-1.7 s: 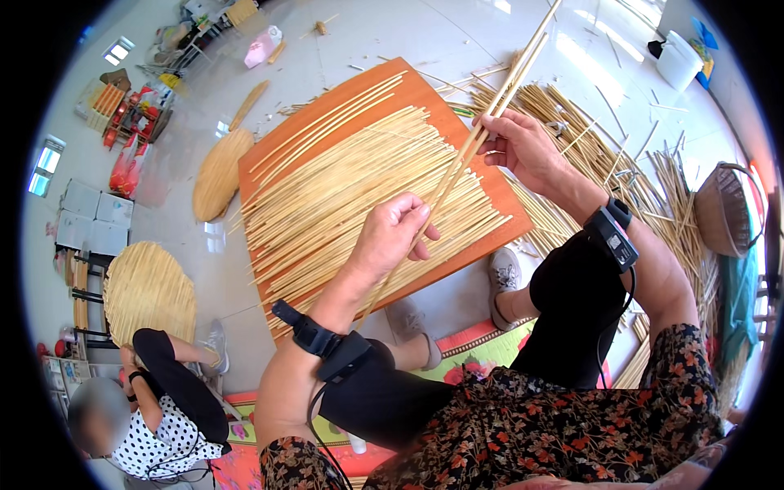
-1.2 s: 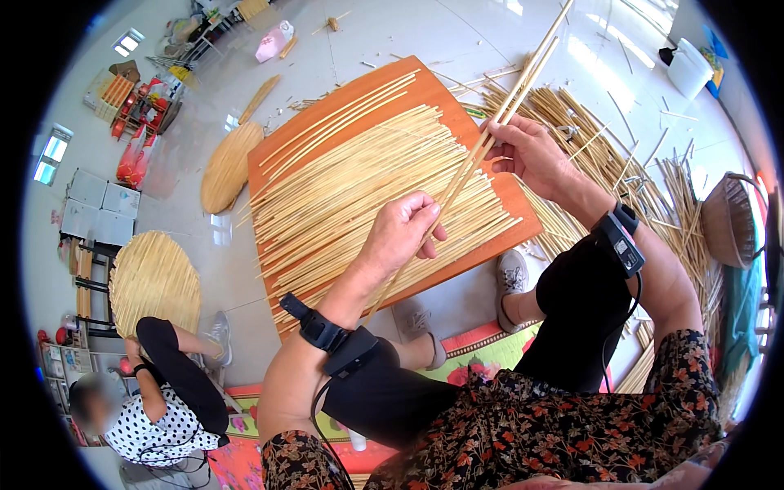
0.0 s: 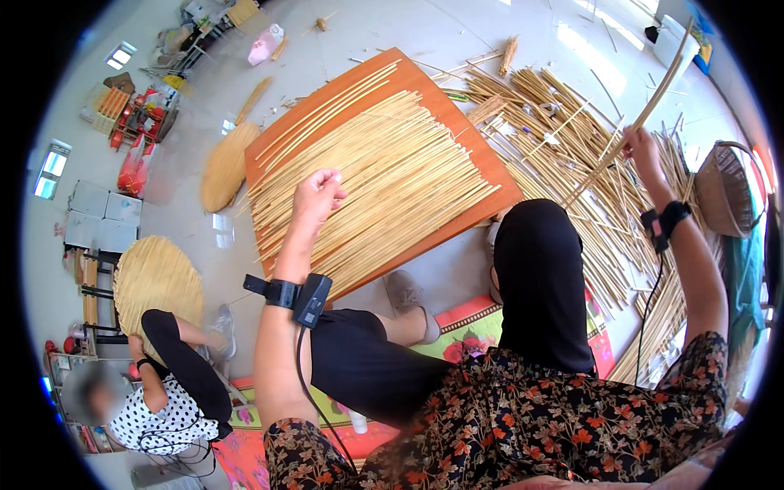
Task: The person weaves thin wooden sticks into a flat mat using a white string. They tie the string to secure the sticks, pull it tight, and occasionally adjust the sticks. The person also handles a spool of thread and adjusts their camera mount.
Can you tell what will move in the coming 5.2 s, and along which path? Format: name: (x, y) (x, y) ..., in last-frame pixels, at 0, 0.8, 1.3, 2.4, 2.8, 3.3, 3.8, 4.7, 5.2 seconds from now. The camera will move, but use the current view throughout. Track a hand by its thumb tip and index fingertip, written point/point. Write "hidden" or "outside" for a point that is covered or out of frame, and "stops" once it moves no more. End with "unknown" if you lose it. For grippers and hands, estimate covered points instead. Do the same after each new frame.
pair of long thin wooden sticks: (632, 132) (568, 213) (559, 199) (450, 70) hidden hidden hidden hidden hidden
left hand: (339, 175)/(342, 174) (326, 219)/(323, 212) (365, 281)/(343, 258) (360, 141)/(347, 125) unknown
right hand: (625, 128)/(624, 135) (566, 224)/(571, 232) (565, 225)/(569, 230) (463, 97)/(473, 107) (555, 221)/(558, 224) (477, 77)/(478, 77) (378, 113)/(384, 108) (373, 112)/(373, 113) (370, 106)/(374, 110)

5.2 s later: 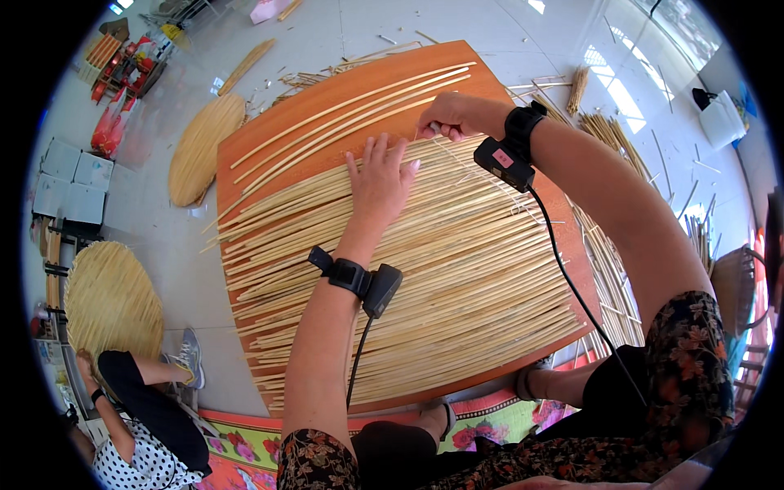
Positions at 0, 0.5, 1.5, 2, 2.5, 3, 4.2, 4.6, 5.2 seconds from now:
white string: (451, 157) (478, 174) (475, 177) (479, 178) (469, 173) (458, 170) (458, 184) (449, 168) (453, 181)
left hand: (413, 165)/(399, 142) (419, 145)/(416, 141) (402, 134)/(402, 135) (398, 135)/(398, 135) (399, 138)/(399, 136) (395, 139)/(397, 137) (399, 132)/(398, 130) (387, 126)/(386, 125) (371, 150)/(370, 141)
right hand: (421, 126)/(426, 134) (461, 140)/(451, 134) (537, 223)/(545, 220) (553, 218)/(552, 215) (555, 201)/(560, 201) (517, 182)/(515, 173) (540, 169)/(531, 154) (678, 197)/(665, 195) (593, 382)/(591, 380)

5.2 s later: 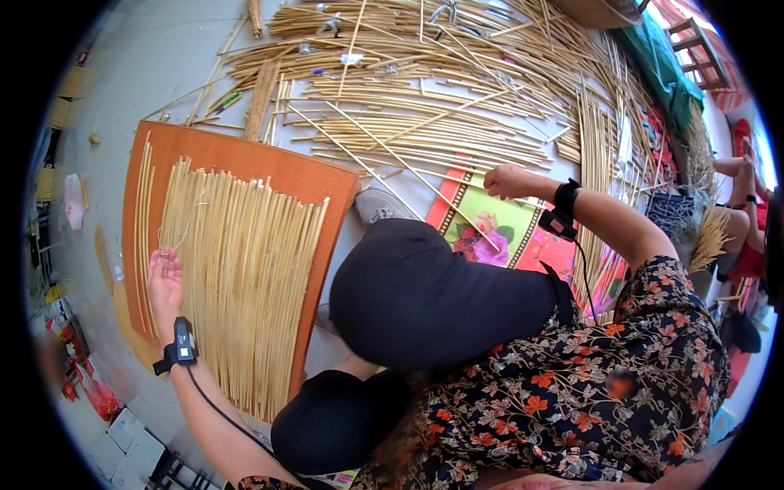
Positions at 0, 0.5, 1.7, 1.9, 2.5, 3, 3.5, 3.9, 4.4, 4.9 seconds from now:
white string: (186, 227) (181, 241) (181, 241) (181, 241) (181, 241) (181, 241) (181, 241) (178, 243) (172, 261) (171, 259)
green and yellow thread snips: (225, 103) (225, 103) (225, 103) (225, 103) (225, 103) (226, 100) (227, 96) (146, 119) (147, 222) (174, 252)
left hand: (158, 258)/(157, 250) (166, 309)/(169, 302) (192, 314)/(197, 307) (175, 271)/(177, 264) (193, 261)/(172, 253) (198, 259)/(174, 254) (188, 256)/(175, 248) (181, 252)/(184, 254) (177, 268)/(178, 264) (179, 269)/(178, 265)
right hand: (489, 193)/(489, 191) (485, 241)/(483, 240) (398, 95)/(393, 94) (335, 54)/(330, 54) (254, 91)/(246, 93) (255, 94)/(257, 93) (245, 82)/(250, 78) (171, 97)/(167, 102) (167, 220)/(167, 221) (175, 250)/(198, 245)

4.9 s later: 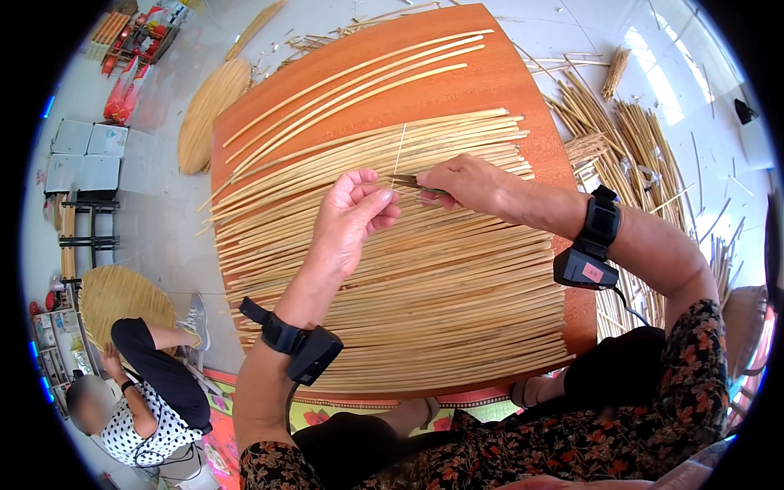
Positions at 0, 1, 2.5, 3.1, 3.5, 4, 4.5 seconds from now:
white string: (396, 174) (402, 174) (388, 108) (393, 97) (411, 95) (396, 93) (397, 95)
green and yellow thread snips: (423, 186) (421, 160) (568, 220) (568, 220) (568, 220) hidden hidden
left hand: (385, 192)/(379, 178) (396, 197)/(395, 180) (389, 102)/(386, 100) (396, 124)/(402, 116) (397, 125)/(402, 118) (390, 99)/(393, 92) (357, 92)/(363, 98)
right hand: (418, 179)/(435, 204) (420, 161)/(428, 187) (393, 108)/(389, 106) (404, 83)/(403, 91) (414, 72)/(415, 78) (401, 98)/(401, 103) (403, 95)/(404, 100)

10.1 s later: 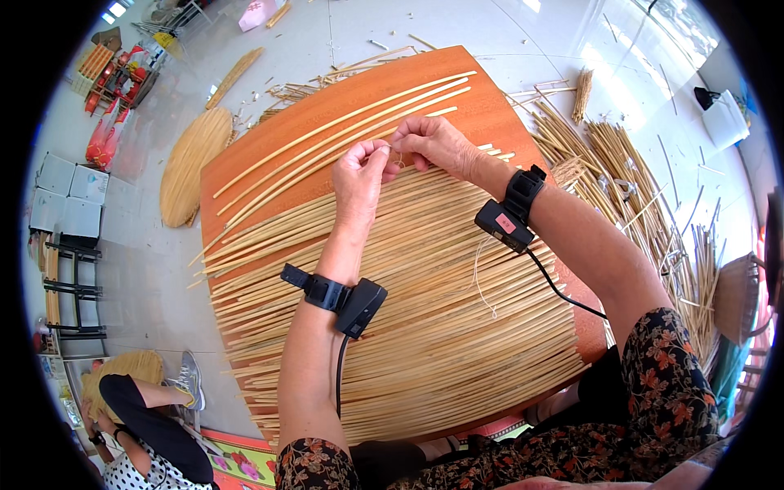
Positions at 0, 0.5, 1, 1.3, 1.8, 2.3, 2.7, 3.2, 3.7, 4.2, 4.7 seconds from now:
white string: (397, 154) (396, 155) (396, 155) (396, 154) (394, 152) (393, 153) (393, 151) (397, 148) (394, 149) (395, 138) (384, 145)
left hand: (386, 147)/(390, 147) (387, 148)/(389, 147) (387, 148)/(389, 146) (385, 147)/(390, 145) (387, 147)/(389, 145) (386, 147)/(388, 147) (386, 147)/(388, 147) (385, 148)/(389, 148) (383, 147)/(387, 147) (370, 137)/(374, 135) (363, 135)/(364, 131)

